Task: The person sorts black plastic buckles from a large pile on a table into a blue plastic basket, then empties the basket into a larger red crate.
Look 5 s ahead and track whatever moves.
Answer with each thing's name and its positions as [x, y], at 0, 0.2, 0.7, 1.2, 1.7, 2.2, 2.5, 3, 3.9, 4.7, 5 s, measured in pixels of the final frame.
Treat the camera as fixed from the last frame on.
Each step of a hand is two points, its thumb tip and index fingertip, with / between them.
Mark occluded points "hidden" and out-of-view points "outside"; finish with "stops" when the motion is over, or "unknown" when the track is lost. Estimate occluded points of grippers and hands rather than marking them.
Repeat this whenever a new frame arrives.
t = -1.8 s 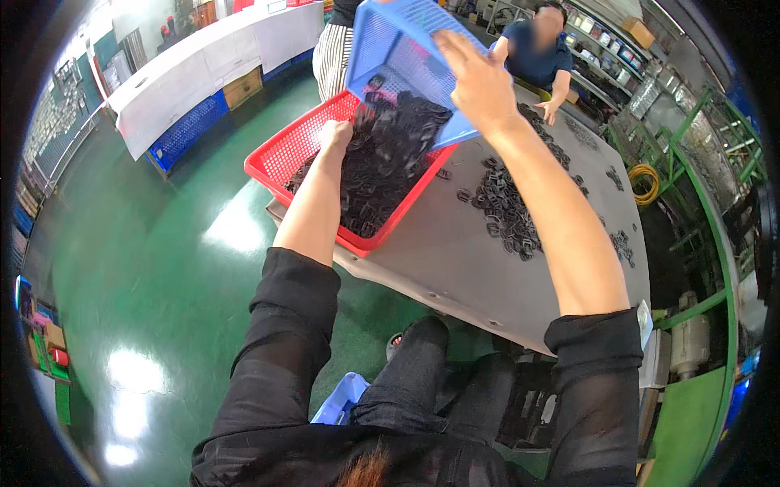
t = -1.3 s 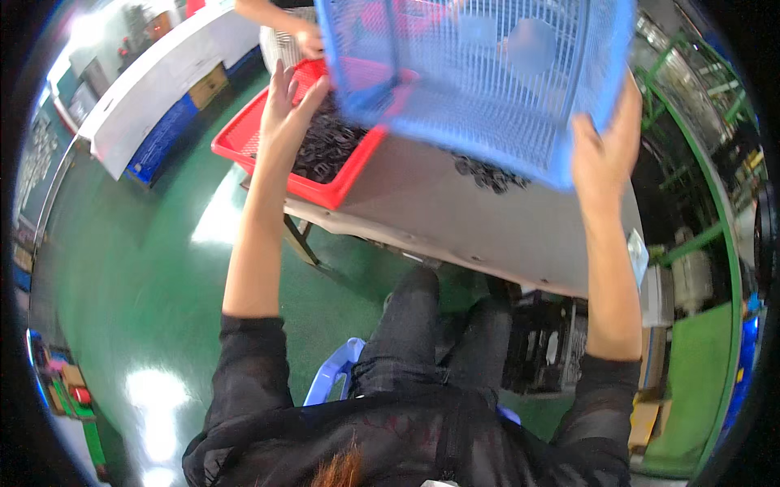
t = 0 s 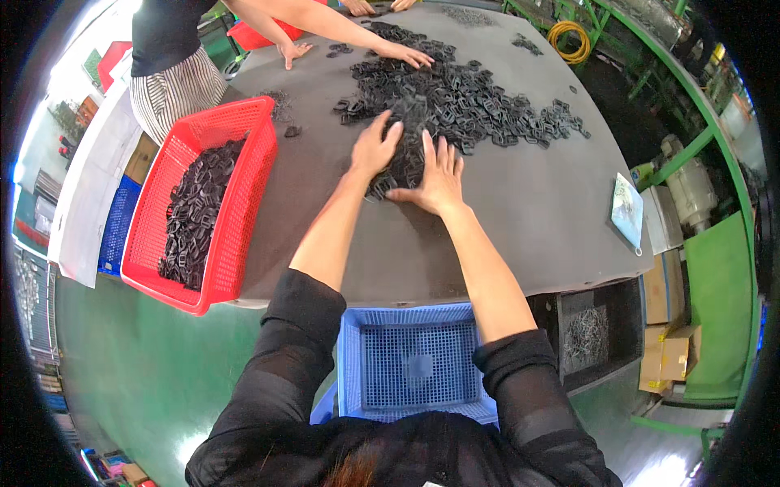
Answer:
handful of black plastic buckles: [406, 156] [439, 155] [472, 190] [418, 189] [440, 187] [440, 187] [416, 190] hidden hidden hidden hidden
left hand: [399, 128]/[388, 113] [443, 144]/[436, 129] [376, 149]/[375, 140] [380, 173]/[382, 164] [388, 179]/[392, 169] [380, 180]/[386, 164] [361, 168]/[353, 152] [397, 187]/[385, 165] [387, 207]/[385, 206] [423, 209]/[417, 202] [433, 275]/[423, 251]
right hand: [395, 198]/[434, 132] [432, 188]/[455, 126] [536, 169]/[536, 149] [427, 168]/[434, 144] [454, 81]/[450, 72] [496, 90]/[486, 77] [410, 195]/[423, 166] [459, 163]/[462, 150] [479, 172]/[477, 167] [513, 202]/[507, 199] [480, 263]/[488, 247]

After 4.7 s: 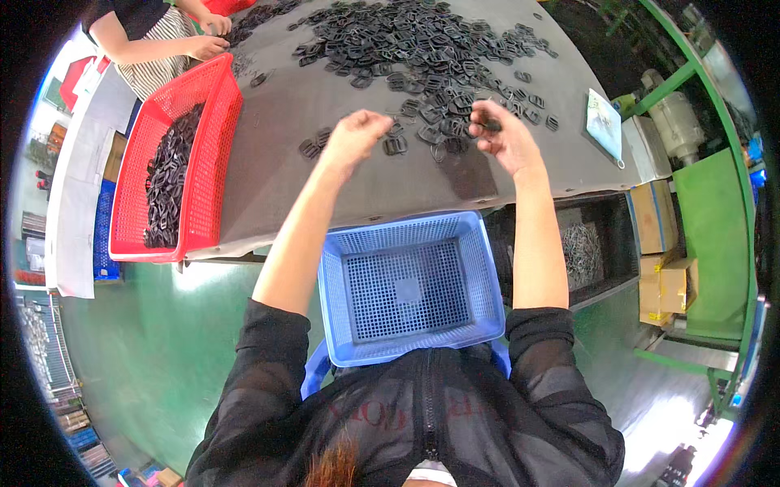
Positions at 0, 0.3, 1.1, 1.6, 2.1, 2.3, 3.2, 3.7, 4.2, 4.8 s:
small bunch of black buckles: hidden [331, 139] [331, 139] [325, 143] [333, 160] [383, 245] hidden hidden hidden hidden
left hand: [386, 126]/[381, 122] [404, 189]/[393, 168] [374, 121]/[368, 107] [310, 116]/[307, 115] [327, 172]/[329, 153] [368, 257]/[371, 236] [330, 124]/[332, 125] [365, 85]/[354, 78] [330, 90]/[327, 89] [361, 102]/[345, 103]
right hand: [477, 110]/[472, 110] [453, 175]/[459, 160] [405, 103]/[407, 107] [352, 155]/[357, 131] [339, 170]/[342, 154] [386, 258]/[388, 240] [392, 78]/[390, 82] [399, 56]/[400, 57] [362, 74]/[371, 70] [385, 126]/[398, 112]

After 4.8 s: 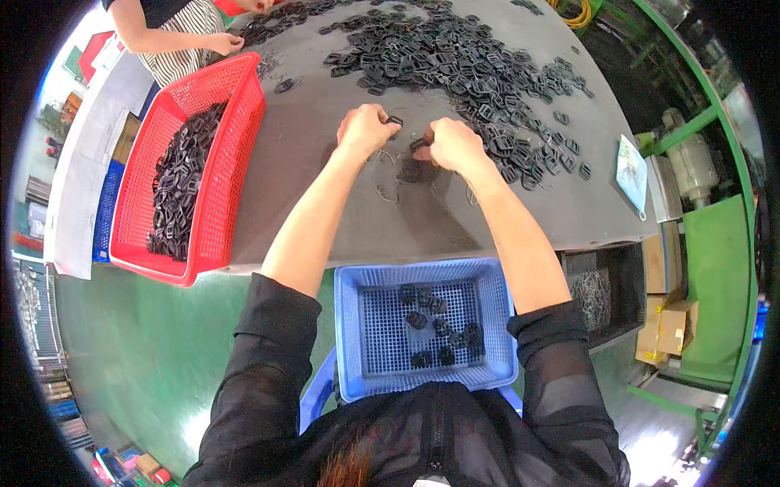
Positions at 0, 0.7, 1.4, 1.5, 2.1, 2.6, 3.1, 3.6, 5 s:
left hand: [397, 128]/[379, 126] [433, 132]/[425, 125] [343, 128]/[346, 113] [334, 118]/[343, 110] [380, 114]/[385, 119] [410, 228]/[405, 213] [361, 129]/[353, 117] [391, 110]/[384, 114] [361, 139]/[351, 138]
right hand: [420, 159]/[434, 145] [407, 177]/[421, 156] [488, 134]/[483, 129] [452, 137]/[457, 134] [450, 148]/[450, 144] [443, 246]/[445, 226] [374, 143]/[378, 123] [431, 121]/[433, 111] [416, 133]/[429, 123]

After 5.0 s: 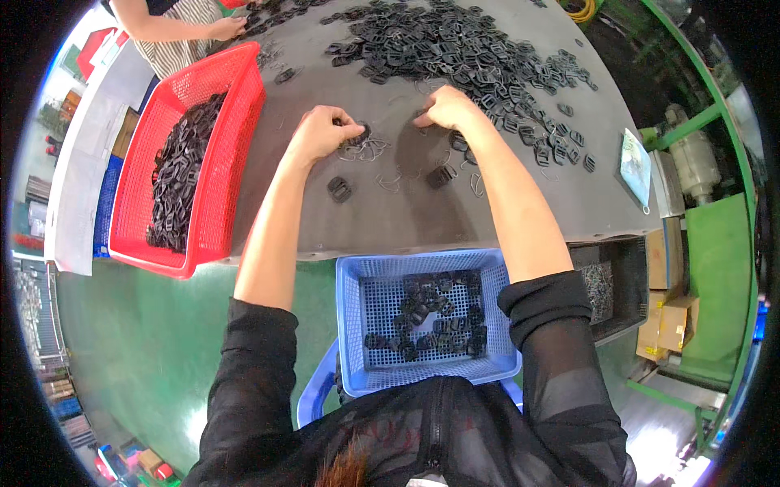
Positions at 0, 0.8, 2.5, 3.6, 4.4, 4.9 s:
pile of thin metal hooks: [363, 149] [363, 149] [363, 149] [354, 130] [343, 143] [343, 143]
left hand: [359, 127]/[349, 127] [352, 201]/[333, 187] [419, 160]/[419, 151] [367, 143]/[374, 120] [418, 107]/[418, 99] [421, 139]/[410, 131]
right hand: [416, 120]/[429, 111] [474, 186]/[470, 167] [449, 151]/[461, 129] [442, 122]/[450, 98] [456, 122]/[470, 110] [460, 221]/[469, 209]

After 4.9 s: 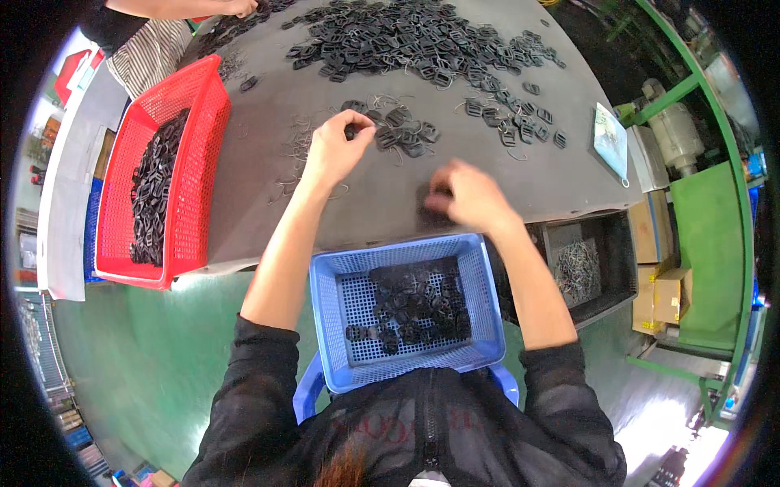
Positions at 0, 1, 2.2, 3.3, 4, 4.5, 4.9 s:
left hand: [381, 130]/[371, 124] [350, 115]/[345, 100] [369, 114]/[366, 114] [406, 200]/[402, 157] [372, 119]/[377, 97] [346, 138]/[342, 116] [338, 137]/[336, 117]
right hand: [429, 209]/[438, 196] [377, 126]/[383, 106] [451, 125]/[450, 120] [446, 125]/[452, 129] [523, 126]/[540, 113] [464, 111]/[467, 101] [391, 159]/[392, 136]

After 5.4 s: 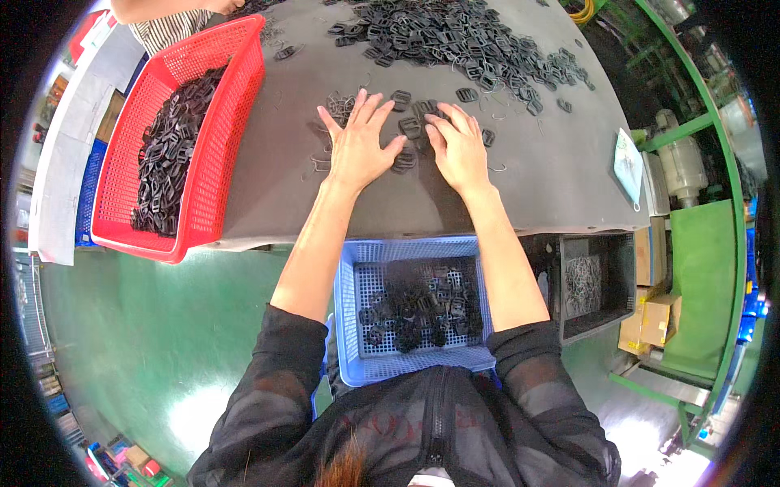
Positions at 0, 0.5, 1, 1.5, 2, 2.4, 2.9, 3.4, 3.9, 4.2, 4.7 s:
pile of thin metal hooks: [338, 116] [334, 113] hidden hidden hidden [357, 119] [357, 119] [357, 119] [357, 119] [357, 119] hidden
left hand: [395, 136]/[388, 103] [366, 122]/[373, 100] [356, 120]/[359, 103] [350, 119]/[356, 104] [351, 112]/[356, 101] [334, 101]/[341, 89] [356, 122]/[352, 115] [446, 178]/[450, 165] [371, 161]/[378, 150] [308, 127]/[292, 107] [410, 96]/[395, 74]
right hand: [429, 129]/[430, 116] [435, 128]/[435, 114] [449, 102]/[452, 89] [388, 203]/[387, 178] [428, 160]/[443, 127] [447, 199]/[468, 159] [469, 172]/[469, 148] [479, 136]/[485, 116] [486, 133]/[493, 123] [481, 191]/[486, 164] [502, 128]/[517, 110]

